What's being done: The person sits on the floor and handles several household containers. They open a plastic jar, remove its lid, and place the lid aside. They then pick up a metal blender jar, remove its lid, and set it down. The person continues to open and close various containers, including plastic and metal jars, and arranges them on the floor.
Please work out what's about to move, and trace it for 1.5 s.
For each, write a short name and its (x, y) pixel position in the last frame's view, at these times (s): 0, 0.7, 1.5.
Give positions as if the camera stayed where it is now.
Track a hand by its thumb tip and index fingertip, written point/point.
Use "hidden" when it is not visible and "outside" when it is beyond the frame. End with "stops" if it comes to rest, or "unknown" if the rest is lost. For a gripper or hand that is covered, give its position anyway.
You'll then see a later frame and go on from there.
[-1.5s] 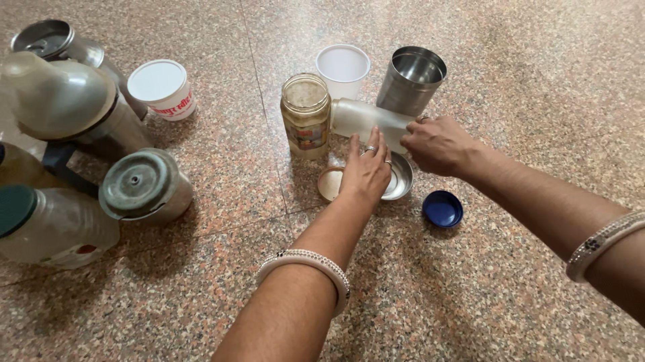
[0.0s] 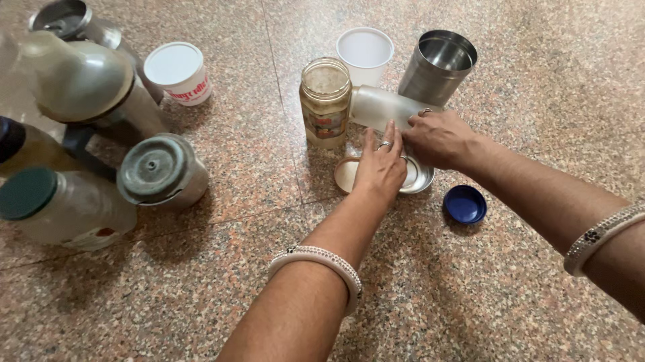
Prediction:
left hand: (387, 177)/(387, 162) (403, 165)/(402, 152) (383, 155)/(386, 135)
right hand: (410, 148)/(414, 142) (426, 146)/(429, 142) (437, 149)/(442, 145)

